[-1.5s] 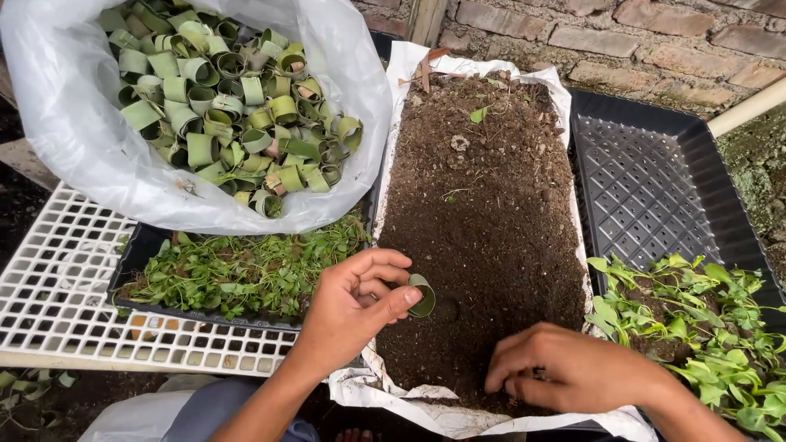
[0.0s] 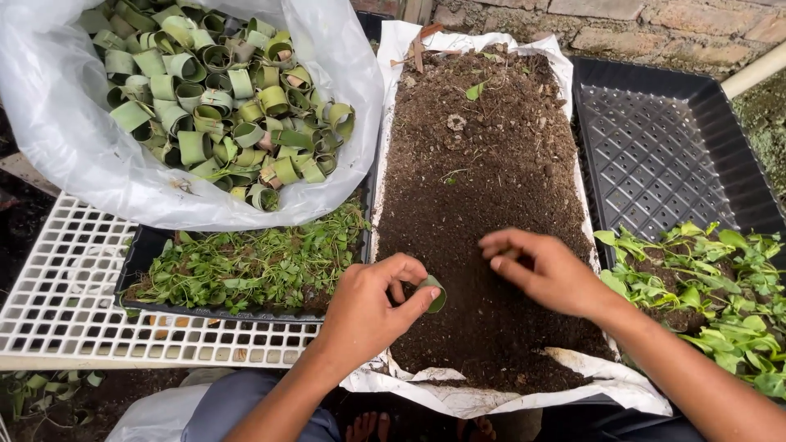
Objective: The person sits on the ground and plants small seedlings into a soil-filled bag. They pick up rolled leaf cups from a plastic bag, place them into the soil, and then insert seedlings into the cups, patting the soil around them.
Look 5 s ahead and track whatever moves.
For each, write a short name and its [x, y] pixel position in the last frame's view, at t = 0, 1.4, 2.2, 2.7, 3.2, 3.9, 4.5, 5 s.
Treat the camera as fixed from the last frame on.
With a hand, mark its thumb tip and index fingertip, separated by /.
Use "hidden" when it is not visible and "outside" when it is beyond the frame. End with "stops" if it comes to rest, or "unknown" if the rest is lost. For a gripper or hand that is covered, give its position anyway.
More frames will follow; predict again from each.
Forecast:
rolled green leaf cup: [431, 295] [451, 286] stops
small bunch of green seedlings: hidden hidden hidden hidden hidden [270, 220] [378, 224] [435, 289]
left hand: [436, 291]/[429, 285] [119, 234]/[121, 220] [242, 219]/[247, 195] [182, 255]/[185, 252] [149, 234]/[142, 227] [253, 221]/[260, 225] [234, 233]/[245, 219] [401, 291]/[402, 282]
right hand: [498, 266]/[479, 245] [532, 285]/[526, 274] [510, 310]/[491, 283] [509, 309]/[490, 284] [504, 313]/[485, 290] [376, 267]/[361, 233] [387, 211]/[372, 200] [479, 284]/[465, 277]

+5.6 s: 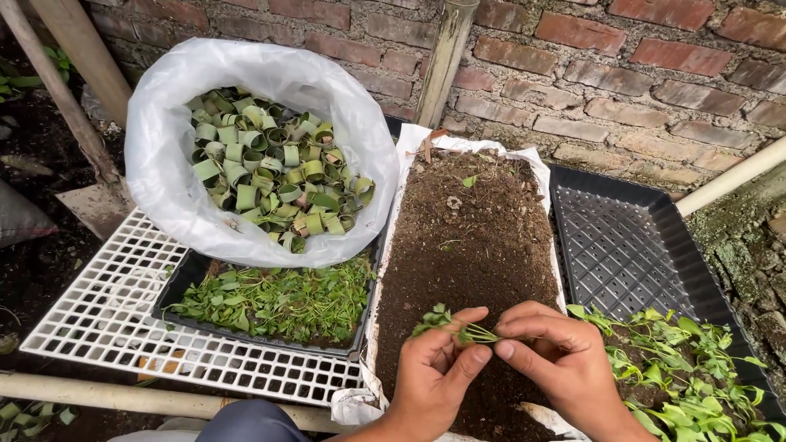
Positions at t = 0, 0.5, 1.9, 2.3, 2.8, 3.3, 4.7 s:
small bunch of green seedlings: [452, 327] [436, 263] [434, 278] [444, 297] stops
left hand: [485, 351]/[488, 329] [466, 289]/[469, 287] [453, 293]/[455, 290] [454, 315]/[456, 310] [445, 319]/[447, 313] [444, 321]/[446, 315] [446, 317]/[437, 329]
right hand: [499, 348]/[498, 339] [533, 288]/[513, 283] [472, 307]/[470, 289] [456, 335]/[460, 314] [487, 300]/[477, 310] [494, 280]/[484, 278] [468, 361]/[448, 327]

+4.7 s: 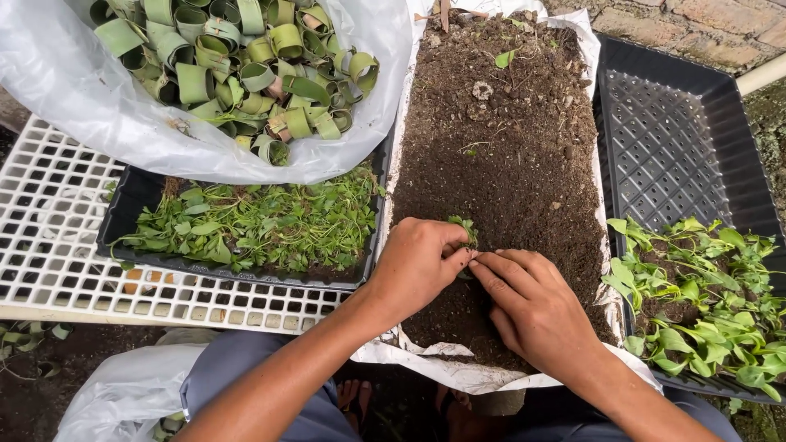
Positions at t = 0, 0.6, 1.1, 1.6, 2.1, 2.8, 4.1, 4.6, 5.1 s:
small bunch of green seedlings: [464, 231] [473, 239] [472, 238] [470, 238] [477, 237] [470, 238] [466, 242] [465, 243] [462, 249]
left hand: [470, 251]/[460, 266] [474, 260]/[473, 254] [473, 255]/[480, 250] [461, 255]/[469, 247] [465, 256]/[476, 232] [468, 261]/[486, 218] [470, 264]/[494, 218] [469, 264]/[491, 217] [465, 272]/[491, 221]
right hand: [494, 300]/[473, 264] [497, 309]/[472, 270] [495, 295]/[476, 271] [468, 277]/[471, 256] [501, 296]/[490, 271] [485, 262]/[473, 249] [482, 301]/[470, 265] [500, 293]/[466, 243] [485, 285]/[478, 240]

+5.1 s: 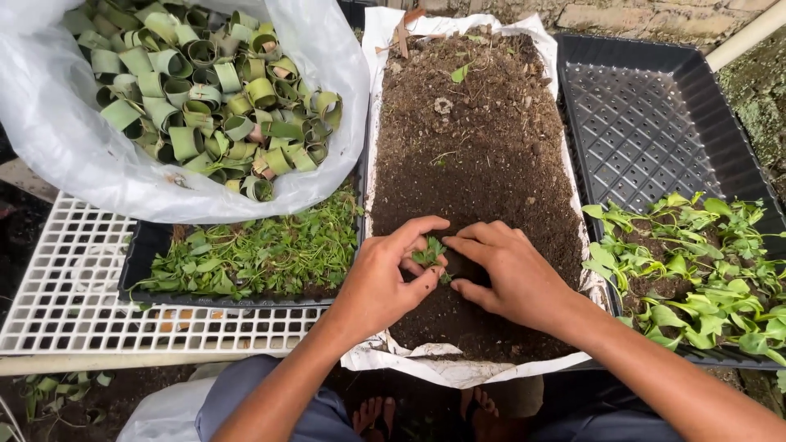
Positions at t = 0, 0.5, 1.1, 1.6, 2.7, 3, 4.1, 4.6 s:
rolled green leaf cup: [442, 273] [439, 278] [631, 152] [646, 167] hidden hidden hidden hidden
small bunch of green seedlings: [430, 254] [427, 259] [596, 164] [619, 168] hidden hidden hidden hidden
left hand: [430, 274]/[446, 225] [443, 282]/[447, 222] [432, 278]/[424, 213] [435, 277]/[428, 214] [430, 266]/[446, 247] [351, 195]/[357, 166] [243, 72]/[216, 87] [293, 93]/[300, 107]
right hand: [461, 285]/[450, 244] [451, 289]/[437, 258] [611, 171]/[616, 140] [625, 178]/[633, 162] [509, 266]/[502, 262] [487, 288]/[470, 273] [495, 275]/[485, 264] [482, 267]/[464, 242]

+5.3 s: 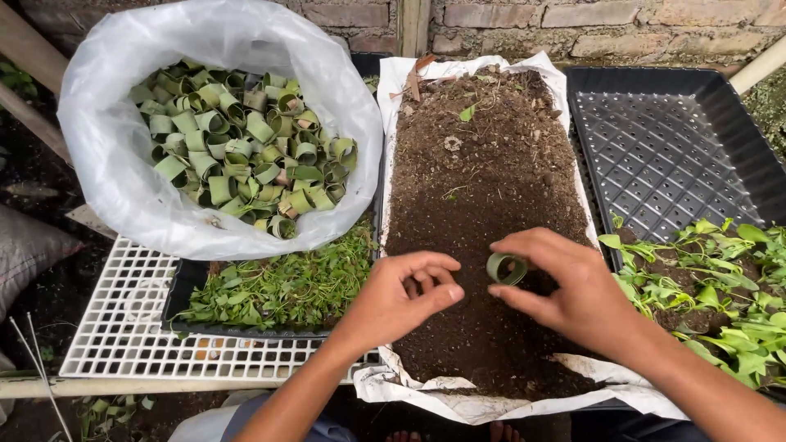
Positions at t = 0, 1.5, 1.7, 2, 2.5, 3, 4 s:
rolled green leaf cup: [506, 268] [397, 266] [406, 273] [417, 279] [422, 282] [427, 284] [450, 320]
left hand: [458, 293]/[462, 273] [396, 270]/[395, 247] [405, 276]/[402, 254] [415, 281]/[409, 265] [419, 286]/[414, 270] [424, 290]/[419, 271] [446, 319]/[438, 314]
right hand: [493, 297]/[492, 251] [472, 303]/[456, 303] [491, 290]/[485, 291] [519, 271]/[518, 274] [584, 337]/[594, 349] [565, 311]/[541, 302] [494, 303]/[482, 307]

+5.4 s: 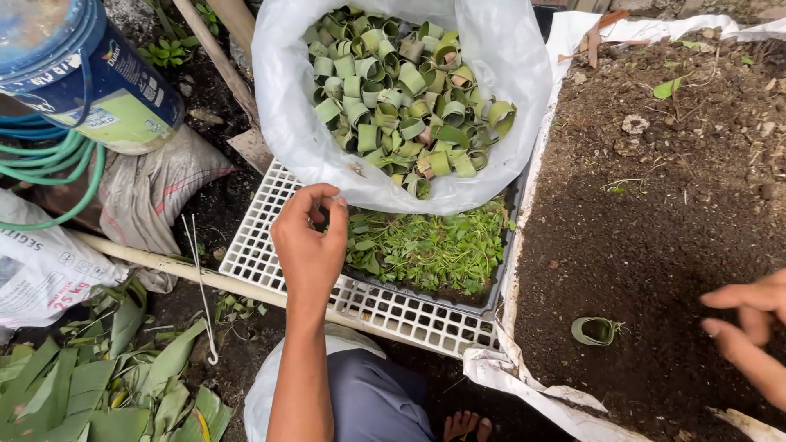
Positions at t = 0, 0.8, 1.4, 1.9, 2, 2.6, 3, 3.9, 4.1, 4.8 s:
single thin green seedling: hidden hidden hidden hidden hidden hidden [583, 315] [462, 270] [428, 204] [512, 258]
left hand: [336, 202]/[339, 197] [353, 223]/[357, 220] [351, 223]/[359, 213] [362, 225]/[364, 223] [370, 229]/[372, 217] [419, 242]/[425, 241] [598, 321]/[595, 320] [446, 253]/[457, 252] [429, 246]/[445, 240] [526, 287]/[531, 272]
right hand: [709, 323]/[707, 300] [691, 348]/[672, 295] [689, 355]/[666, 301] [685, 356]/[661, 305] [684, 357]/[660, 306] [668, 356]/[647, 310] [602, 354]/[594, 328] [486, 286]/[469, 282] [480, 260]/[467, 216] [543, 293]/[527, 299]

